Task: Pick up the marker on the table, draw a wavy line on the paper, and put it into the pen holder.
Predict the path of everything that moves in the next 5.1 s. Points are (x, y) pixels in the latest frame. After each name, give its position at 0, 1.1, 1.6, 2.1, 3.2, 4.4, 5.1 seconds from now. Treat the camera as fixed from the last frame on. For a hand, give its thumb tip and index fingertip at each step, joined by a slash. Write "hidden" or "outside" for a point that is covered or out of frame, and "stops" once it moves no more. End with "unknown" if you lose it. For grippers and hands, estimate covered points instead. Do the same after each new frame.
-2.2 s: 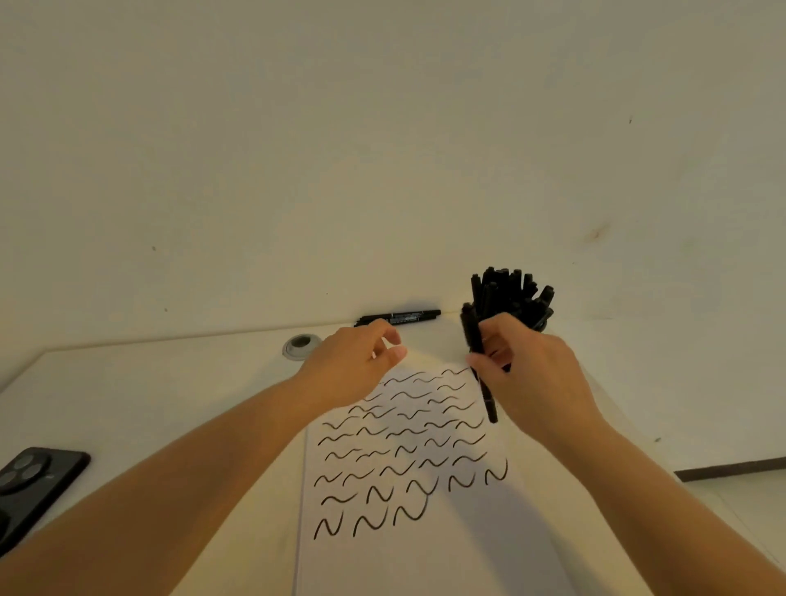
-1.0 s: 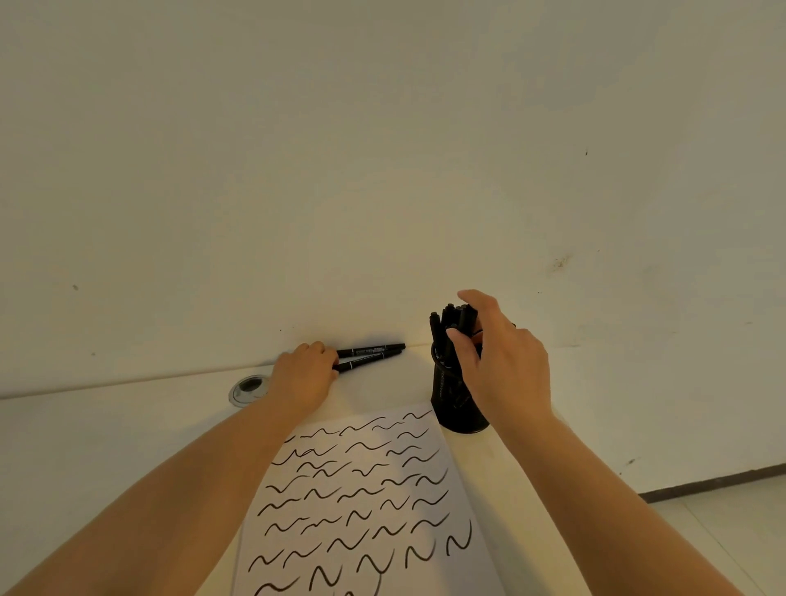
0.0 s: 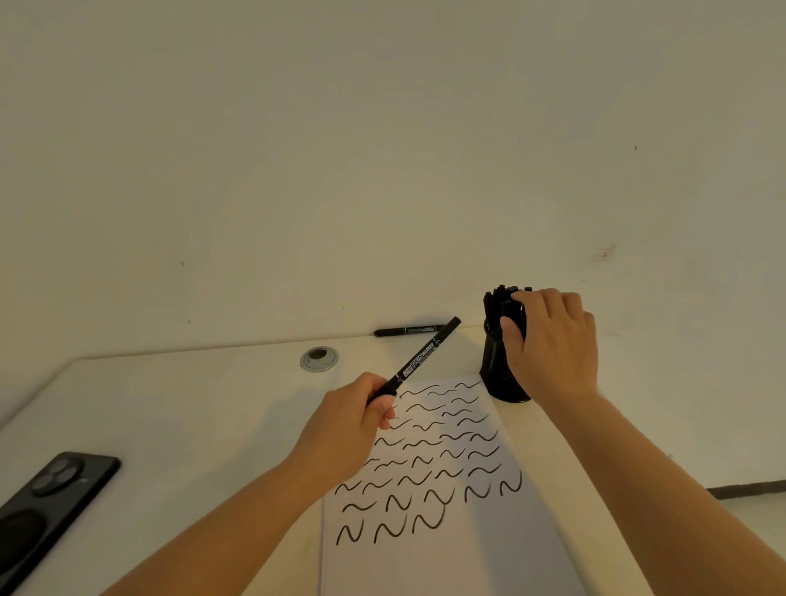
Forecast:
black marker: (414, 362) (460, 478) (510, 463) (538, 479) (591, 469) (456, 498) (458, 516)
black marker cap: hidden (414, 516) (409, 520) (384, 488) (384, 499) (396, 518) (408, 528)
left hand: (388, 389)/(396, 395) (421, 509)/(428, 560) (417, 525)/(406, 539) (393, 483)/(392, 489) (397, 499)/(400, 506) (412, 517)/(413, 544) (403, 525)/(403, 569)
right hand: (509, 319)/(522, 302) (429, 463)/(413, 503) (489, 437)/(471, 472) (499, 474)/(495, 488) (545, 454)/(545, 467) (429, 492)/(434, 505) (430, 525)/(438, 521)

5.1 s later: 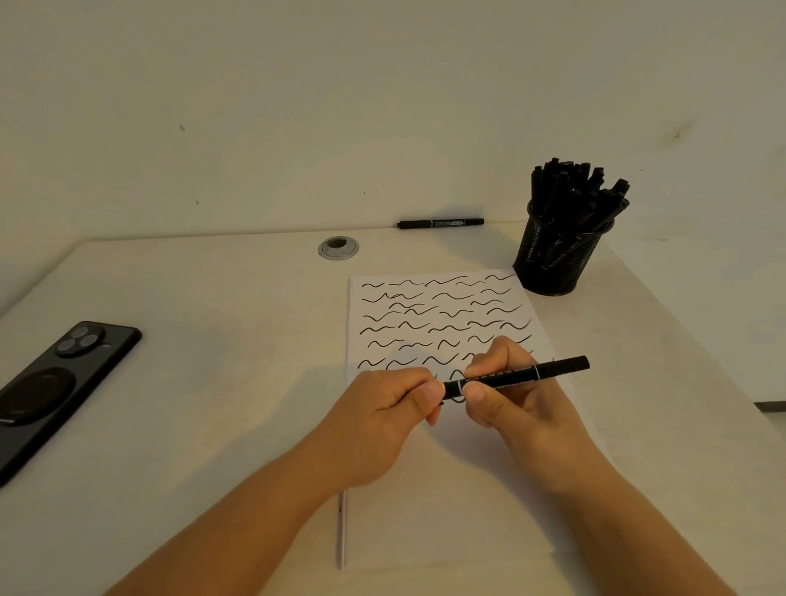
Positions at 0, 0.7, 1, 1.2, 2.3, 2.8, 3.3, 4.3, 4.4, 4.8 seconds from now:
black marker: (497, 380) (442, 348) (467, 330) (492, 297) (633, 165) (585, 199) hidden hidden hidden hidden
black marker: (440, 222) (440, 222) (440, 222) (440, 222) (447, 223) (446, 228) (472, 220) (507, 356) (511, 352) (525, 360)
black marker cap: (441, 391) (393, 339) (427, 311) hidden hidden hidden hidden hidden hidden hidden
black marker cap: (414, 224) (414, 224) (414, 224) (414, 224) hidden hidden hidden (450, 381) (455, 380) (475, 396)
left hand: (438, 386)/(435, 428) (390, 329)/(393, 345) (448, 311)/(447, 320) (480, 262)/(472, 278) (431, 227)/(432, 214) (436, 223)/(428, 221) (459, 231)/(470, 234) (456, 381)/(471, 401) (457, 381)/(462, 400) (468, 388)/(466, 447)
right hand: (463, 391)/(473, 387) (488, 357)/(487, 357) (454, 339)/(450, 320) (481, 305)/(475, 286) (624, 163)/(673, 97) (573, 200)/(586, 166) (560, 227)/(571, 200) (503, 330)/(475, 354) (486, 338)/(461, 365) (497, 348)/(479, 384)

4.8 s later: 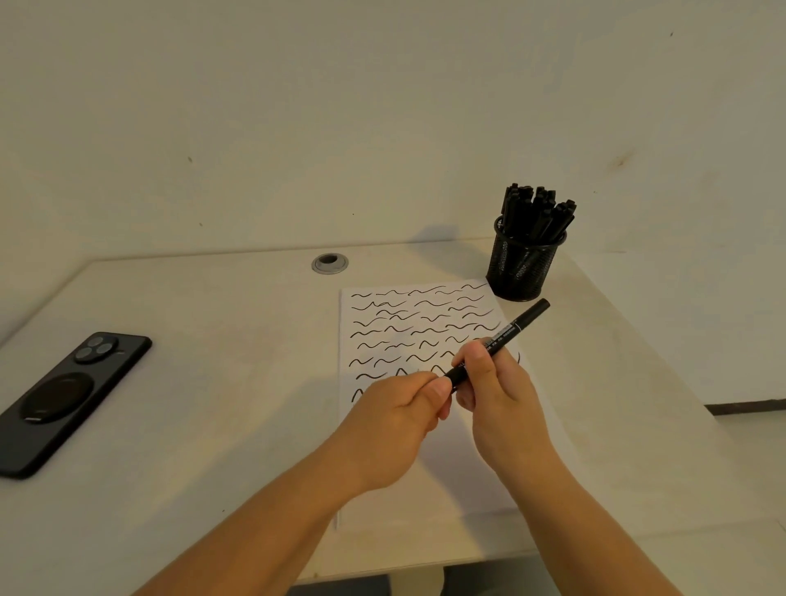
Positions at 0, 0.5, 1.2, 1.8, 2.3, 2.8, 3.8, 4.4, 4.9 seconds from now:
black marker: (491, 348) (607, 338) (549, 352) (607, 343) (511, 326) (497, 335) (462, 351) (459, 309) (557, 283)
black marker cap: (451, 380) (397, 361) (416, 369) (418, 370) (409, 364) (412, 367) (411, 369) (412, 313) (538, 269)
left hand: (445, 374)/(443, 421) (397, 363)/(403, 396) (417, 366)/(414, 362) (430, 370)/(420, 369) (418, 366)/(415, 377) (422, 368)/(419, 375) (422, 365)/(432, 383) (403, 305)/(404, 305) (531, 253)/(530, 224)
right hand: (469, 340)/(454, 370) (573, 325)/(563, 338) (516, 359)/(517, 363) (568, 337)/(567, 341) (487, 314)/(481, 327) (467, 334)/(466, 344) (426, 360)/(428, 358) (491, 320)/(495, 320) (532, 285)/(537, 279)

